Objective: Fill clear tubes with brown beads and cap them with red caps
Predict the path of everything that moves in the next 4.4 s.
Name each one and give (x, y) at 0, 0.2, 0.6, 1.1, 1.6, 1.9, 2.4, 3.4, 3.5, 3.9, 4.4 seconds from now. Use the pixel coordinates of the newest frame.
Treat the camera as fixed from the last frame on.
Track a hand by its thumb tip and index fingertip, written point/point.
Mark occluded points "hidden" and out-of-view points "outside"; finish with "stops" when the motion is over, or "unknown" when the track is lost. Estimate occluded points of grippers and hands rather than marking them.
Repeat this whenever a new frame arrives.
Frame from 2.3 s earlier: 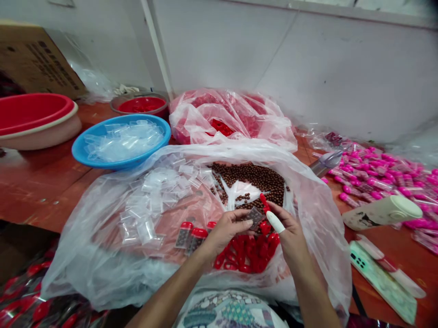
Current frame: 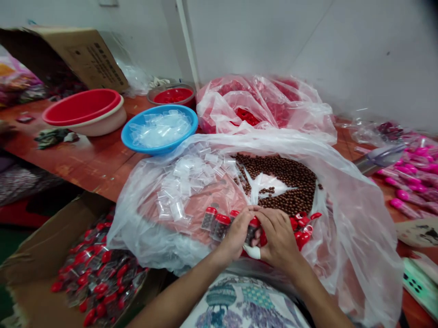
clear plastic tube: (252, 235) (233, 231) (229, 226) stops
red cap: (254, 221) (236, 217) (236, 215) stops
clear plastic tube: hidden hidden hidden (251, 175) (266, 174) (284, 177) (292, 178) (266, 204) (265, 203) (268, 207) (266, 216)
red cap: hidden hidden hidden (289, 220) (289, 220) (287, 218) (289, 218) (286, 218) (288, 219) (290, 216) (279, 216)
left hand: (255, 212)/(263, 211) (229, 206)/(238, 205) (209, 184)/(212, 180) (255, 178)/(255, 173) (269, 174)/(267, 171) (285, 175)/(282, 172) (294, 178)/(288, 175) (264, 211)/(260, 200) (264, 211)/(260, 201) (267, 216)/(264, 202) (265, 222)/(266, 210)
right hand: (253, 239)/(253, 214) (235, 237)/(234, 212) (228, 228)/(226, 208) (297, 225)/(290, 214) (304, 231)/(295, 214) (305, 237)/(288, 213) (309, 243)/(291, 213) (285, 226)/(284, 214) (289, 224)/(288, 213) (295, 218)/(288, 204) (278, 222)/(277, 219)

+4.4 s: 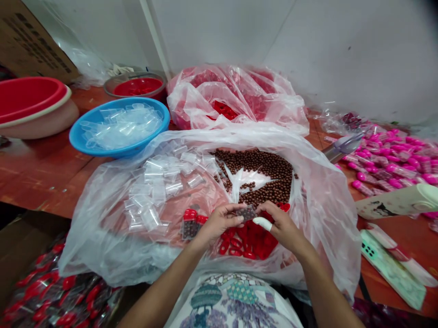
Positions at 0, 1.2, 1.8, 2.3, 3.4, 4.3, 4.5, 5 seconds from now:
clear plastic tube: (246, 213) (250, 217) (240, 219) (237, 228) (222, 234) (214, 223) (214, 223) hidden
red cap: (259, 212) (260, 211) (250, 211) (242, 215) (223, 221) (217, 213) stops
clear plastic tube: hidden hidden hidden hidden hidden (231, 165) (244, 166) (266, 168)
left hand: (245, 220)/(246, 207) (247, 226)/(247, 213) (243, 228)/(243, 212) (237, 211)/(246, 209) (215, 214)/(224, 206) (232, 169)/(234, 163) (245, 170)/(247, 163) (267, 174)/(269, 164)
right hand: (257, 219)/(256, 215) (262, 217)/(261, 201) (244, 235)/(251, 206) (240, 241)/(240, 210) (218, 243)/(218, 216) (274, 219)/(265, 204) (279, 223)/(270, 208) (282, 223)/(271, 206)

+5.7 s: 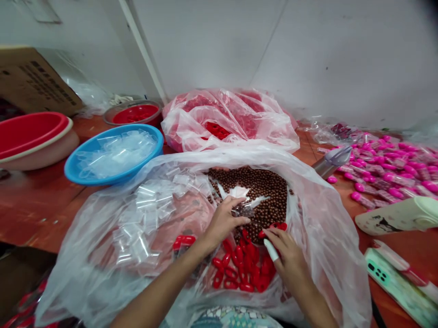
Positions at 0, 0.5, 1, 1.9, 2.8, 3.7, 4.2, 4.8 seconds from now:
clear plastic tube: (244, 211) (229, 236) (228, 244) (225, 245) (231, 251) (235, 249) (237, 249) (241, 255)
red cap: (264, 233) (254, 237) (243, 241) (252, 234) (237, 241) (243, 243) (245, 242) (246, 244)
left hand: (250, 221)/(248, 200) (238, 251)/(234, 229) (237, 261)/(235, 235) (221, 239)/(227, 236) (229, 245)/(234, 241) (235, 249)/(236, 244) (240, 252)/(242, 248) (238, 252)/(239, 247)
right hand: (279, 253)/(263, 231) (246, 241)/(239, 232) (244, 249)/(245, 242) (253, 234)/(250, 222) (248, 255)/(250, 241) (241, 259)/(237, 239) (249, 253)/(246, 235) (236, 270)/(248, 236)

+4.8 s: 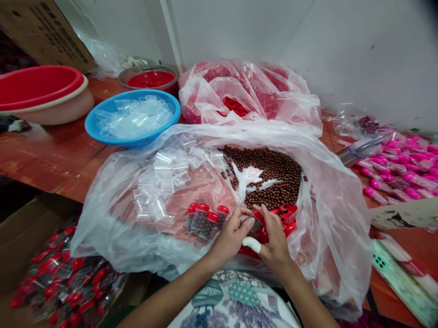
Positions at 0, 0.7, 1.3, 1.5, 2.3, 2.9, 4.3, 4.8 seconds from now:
clear bead tube with red cap: (191, 217) (191, 217) (191, 217) (191, 217) (172, 219) hidden hidden hidden
clear plastic tube: (254, 224) (245, 228) (239, 228) (237, 229) (218, 224) hidden hidden hidden
red cap: (259, 215) (251, 217) (244, 217) (242, 216) (221, 214) hidden hidden hidden
bunch of red-capped bead tubes: hidden hidden hidden hidden (201, 225) (205, 225) outside hidden
left hand: (254, 219)/(254, 217) (246, 204)/(253, 205) (233, 204)/(246, 201) (236, 206)/(245, 199) (187, 215)/(186, 202) (203, 232)/(199, 201) outside (140, 223)/(149, 215)
right hand: (248, 236)/(264, 207) (245, 242)/(265, 206) (239, 237)/(249, 205) (234, 242)/(243, 208) (224, 231)/(227, 207) (210, 245)/(211, 206) (17, 318)/(2, 270) (232, 272)/(227, 256)

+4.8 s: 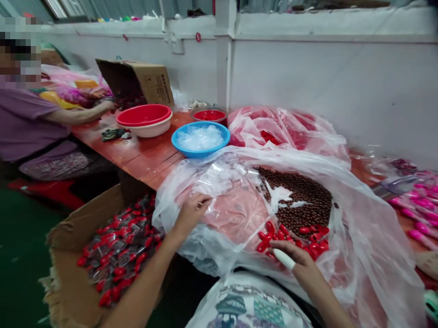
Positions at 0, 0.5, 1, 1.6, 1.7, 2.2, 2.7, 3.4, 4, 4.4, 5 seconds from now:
clear plastic tube: hidden hidden (259, 187) (286, 192) (289, 194) (303, 193) (298, 195) (287, 203) (281, 206) (281, 207) (275, 204)
left hand: (208, 203)/(211, 200) (236, 185)/(239, 186) (269, 185)/(267, 182) (290, 190)/(290, 189) (293, 190)/(293, 189) (307, 192)/(307, 189) (307, 192)/(305, 191) (294, 201)/(292, 195) (287, 203)/(287, 197) (285, 205)/(284, 200) (279, 201)/(278, 196)
right hand: (274, 255)/(268, 246) (304, 245)/(296, 233) (305, 230)/(296, 220) (326, 237)/(313, 221) (326, 239)/(313, 222) (328, 240)/(316, 220) (328, 238)/(316, 220) (326, 233)/(316, 222) (306, 201)/(294, 195) (296, 200)/(287, 196) (291, 233)/(286, 228)

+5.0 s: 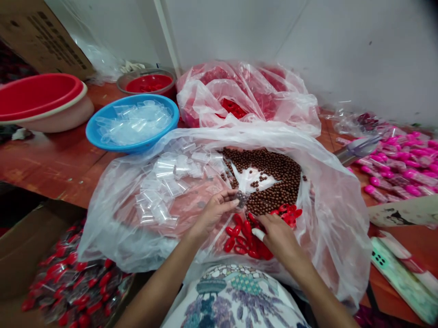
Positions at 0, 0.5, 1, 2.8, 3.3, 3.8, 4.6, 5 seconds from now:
clear plastic tube: (240, 199) (249, 214) (247, 215) (235, 231) (199, 227) (199, 227) hidden hidden
red cap: (253, 220) (268, 207) (257, 211) (238, 219) (202, 215) (202, 215) hidden hidden
clear plastic tube: hidden hidden hidden hidden hidden (227, 168) (273, 165) (276, 168)
left hand: (239, 202)/(240, 193) (248, 217)/(250, 207) (253, 219)/(255, 210) (237, 209)/(248, 216) (207, 189)/(211, 184) (228, 174)/(232, 168) (280, 165)/(277, 163) (278, 170)/(278, 165)
right hand: (258, 227)/(254, 221) (269, 212)/(267, 198) (262, 223)/(258, 203) (237, 238)/(236, 212) (212, 237)/(212, 213) (285, 220)/(273, 209) (291, 226)/(279, 208) (293, 227)/(281, 209)

